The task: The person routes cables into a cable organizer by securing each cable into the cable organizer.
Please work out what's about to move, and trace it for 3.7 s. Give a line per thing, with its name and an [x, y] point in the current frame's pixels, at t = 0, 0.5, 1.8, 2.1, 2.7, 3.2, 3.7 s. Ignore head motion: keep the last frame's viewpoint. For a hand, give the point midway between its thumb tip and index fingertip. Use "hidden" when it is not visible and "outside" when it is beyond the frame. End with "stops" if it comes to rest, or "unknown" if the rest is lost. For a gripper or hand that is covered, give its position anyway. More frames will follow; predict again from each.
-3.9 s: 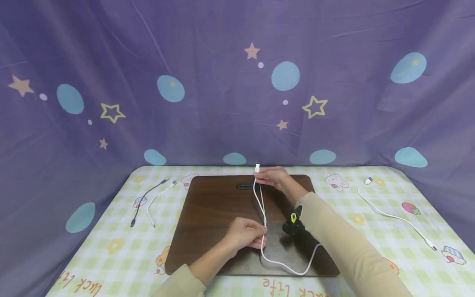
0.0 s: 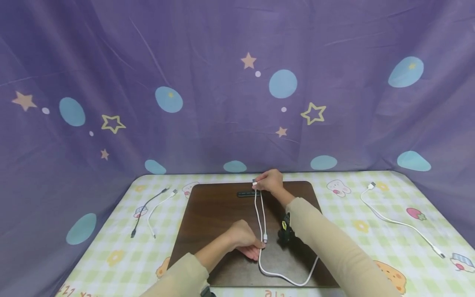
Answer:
long white USB cable: [260, 267] [265, 263] [269, 259] stops
left hand: [258, 249] [257, 246] [254, 231] [258, 230] [268, 230] [275, 229] [281, 230]
right hand: [249, 184] [252, 184] [302, 185] [316, 185] [344, 185] [354, 185] [360, 189]

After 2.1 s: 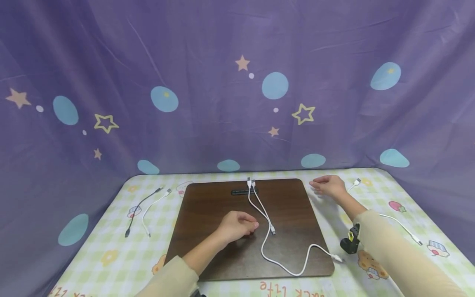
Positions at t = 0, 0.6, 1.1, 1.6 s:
left hand: [252, 225] [262, 225] [268, 224] [275, 224]
right hand: [307, 182] [332, 182] [342, 182] [347, 186]

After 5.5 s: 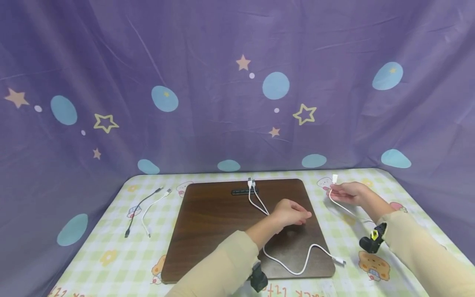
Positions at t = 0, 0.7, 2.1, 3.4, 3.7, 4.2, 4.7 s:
medium white USB cable: [358, 219] [354, 220] [327, 223] [313, 223] [303, 225] [287, 231] [274, 231]
left hand: [304, 215] [308, 215] [321, 210] [315, 248] [304, 255] [285, 259] [271, 258]
right hand: [324, 187] [319, 188] [309, 183] [302, 177] [293, 181] [280, 183] [273, 183]

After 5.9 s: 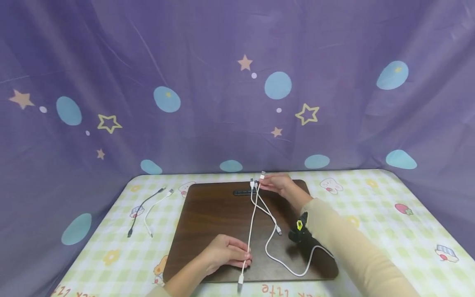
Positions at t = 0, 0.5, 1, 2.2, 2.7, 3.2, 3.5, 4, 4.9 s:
medium white USB cable: [251, 228] [249, 229] [247, 227] [251, 228] [253, 230] [249, 230] [247, 231] [241, 233] [241, 233]
left hand: [245, 254] [245, 254] [246, 250] [251, 255] [252, 258] [249, 250] [242, 243] [228, 232] [199, 215]
right hand: [255, 180] [250, 181] [240, 180] [239, 185] [239, 186] [239, 184] [242, 181] [248, 183] [241, 194]

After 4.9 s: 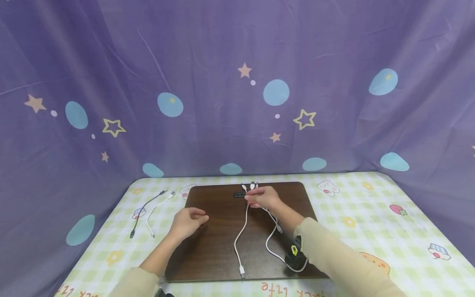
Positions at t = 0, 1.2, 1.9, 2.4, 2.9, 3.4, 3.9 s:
short white USB cable: [150, 213] [150, 213] [161, 206] [167, 201] [168, 202] [157, 211] [149, 218]
left hand: [200, 216] [170, 197] [162, 197] [160, 199] [160, 200] [157, 198] [155, 199]
right hand: [240, 196] [217, 215] [213, 217] [211, 217] [210, 217] [209, 216] [206, 216]

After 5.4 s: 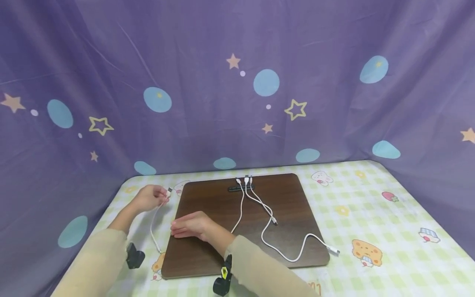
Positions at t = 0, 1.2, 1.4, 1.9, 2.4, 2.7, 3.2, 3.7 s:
short white USB cable: [152, 219] [181, 213] [191, 210] [209, 206] [220, 203] [228, 201] [233, 198] [239, 199]
left hand: [161, 200] [178, 189] [183, 186] [201, 181] [213, 178] [221, 177] [225, 176] [229, 179]
right hand: [167, 224] [175, 226] [186, 223] [203, 219] [216, 217] [222, 214] [229, 213] [235, 213]

